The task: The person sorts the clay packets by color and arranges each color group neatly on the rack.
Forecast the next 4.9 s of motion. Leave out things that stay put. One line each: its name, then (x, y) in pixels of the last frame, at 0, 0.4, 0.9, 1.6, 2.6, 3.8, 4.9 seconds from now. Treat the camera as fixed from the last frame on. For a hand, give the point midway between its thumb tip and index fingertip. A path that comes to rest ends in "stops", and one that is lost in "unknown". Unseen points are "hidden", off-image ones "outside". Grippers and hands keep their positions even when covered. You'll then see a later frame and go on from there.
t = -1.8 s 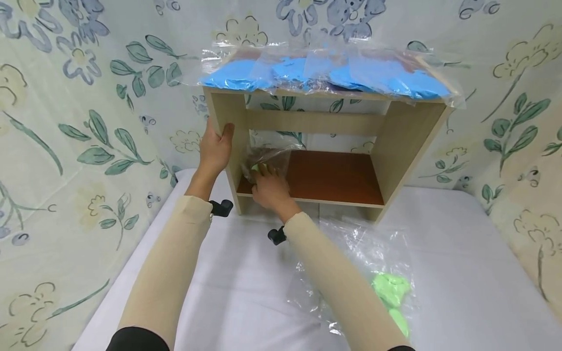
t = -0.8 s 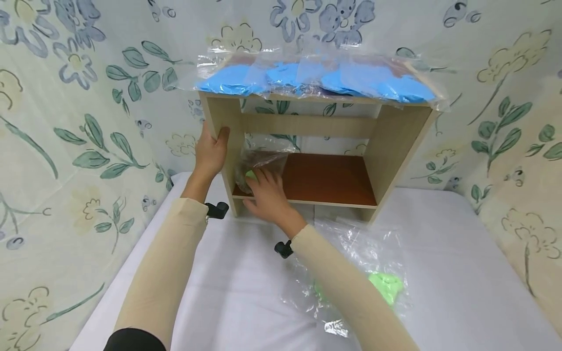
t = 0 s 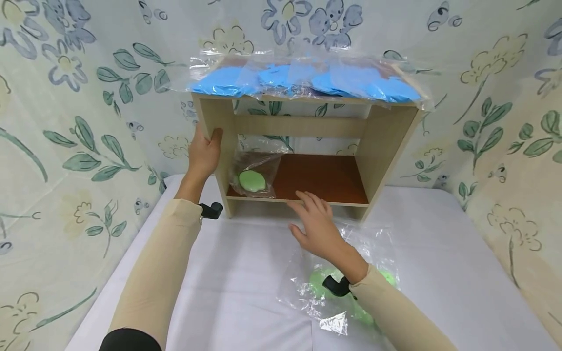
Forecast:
bagged wedge-shaped green clay: (386, 279) (386, 279) (386, 279) (386, 279) (369, 282) (368, 277) (356, 281)
right hand: (293, 215) (329, 226) (365, 245) (393, 264) (397, 263) (386, 259) (368, 268)

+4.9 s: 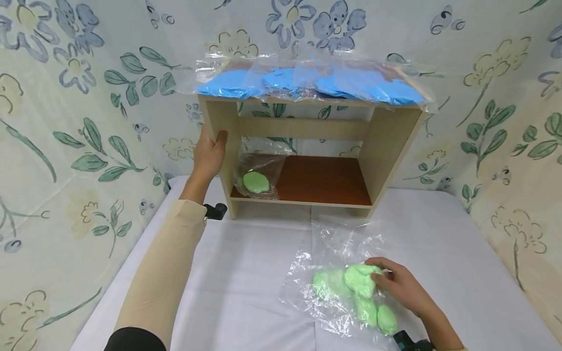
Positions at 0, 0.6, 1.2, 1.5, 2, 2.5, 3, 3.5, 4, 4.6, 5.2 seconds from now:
bagged wedge-shaped green clay: (362, 279) (349, 272) (337, 253) (324, 237) (306, 208) (291, 189) (283, 187) (280, 187) stops
right hand: (372, 270) (359, 263) (347, 244) (336, 228) (317, 198) (302, 181) (294, 177) (293, 174) (281, 182) (277, 182) (291, 183)

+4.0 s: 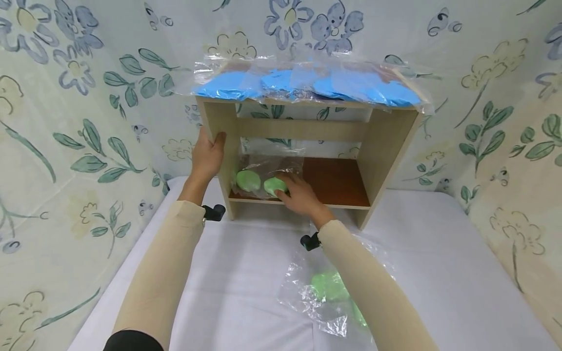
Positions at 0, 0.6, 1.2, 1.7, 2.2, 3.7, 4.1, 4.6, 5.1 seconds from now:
bagged small green clay ball: (384, 323) (384, 323) (384, 323) (384, 323) (384, 323) (375, 301) (374, 305) (371, 287) (359, 259)
right hand: (280, 183) (276, 183) (289, 184) (332, 223) (365, 266) (376, 281) (372, 292) (367, 279) (351, 248)

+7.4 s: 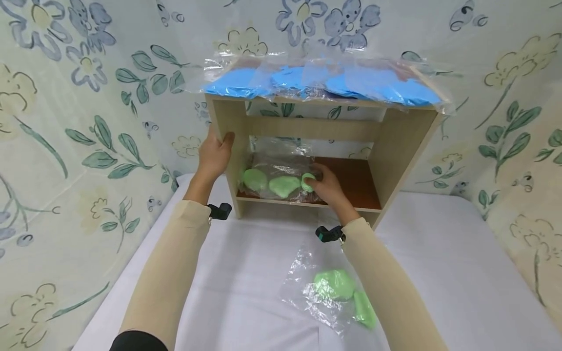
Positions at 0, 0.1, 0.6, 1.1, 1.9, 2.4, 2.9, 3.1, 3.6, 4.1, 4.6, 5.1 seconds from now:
bagged oblong green clay: (364, 309) (364, 309) (364, 309) (364, 309) (364, 309) (364, 309) (364, 308) (364, 306) (366, 302) (373, 299) (371, 291) (370, 279)
right hand: (314, 170) (314, 171) (307, 182) (307, 179) (334, 193) (364, 255) (371, 286) (369, 290) (372, 287) (371, 287) (366, 281) (364, 274)

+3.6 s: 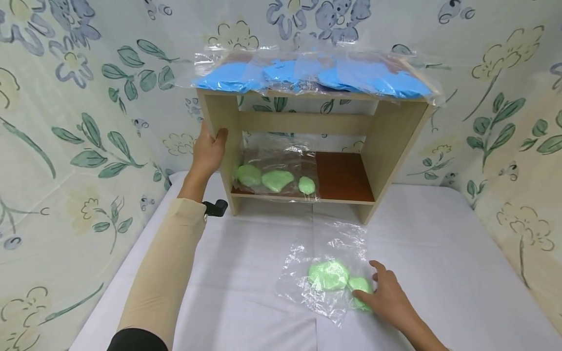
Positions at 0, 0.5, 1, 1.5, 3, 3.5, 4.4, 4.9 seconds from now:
bagged oblong green clay: (361, 292) (368, 290) (366, 282) (365, 270) (332, 224) (337, 183) (343, 185) (333, 183)
right hand: (366, 278) (366, 279) (361, 272) (359, 266) (327, 223) (334, 181) (349, 175) (340, 175)

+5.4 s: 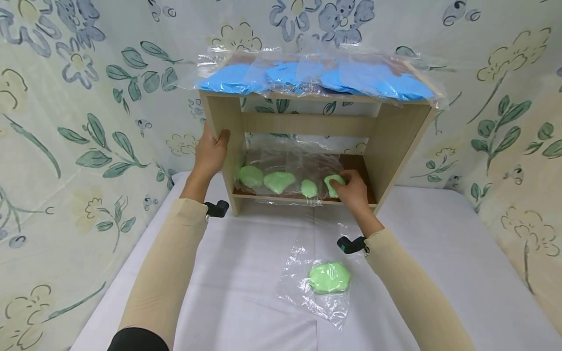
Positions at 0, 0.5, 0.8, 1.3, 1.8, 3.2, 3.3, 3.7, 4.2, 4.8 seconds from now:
bagged large flat green clay: (329, 278) (329, 278) (329, 278) (329, 278) (329, 278) (324, 273) (324, 274) (327, 271) (329, 272) (332, 263)
right hand: (341, 177) (343, 179) (341, 191) (333, 194) (349, 205) (336, 263) (335, 263) (331, 260) (331, 262) (333, 257)

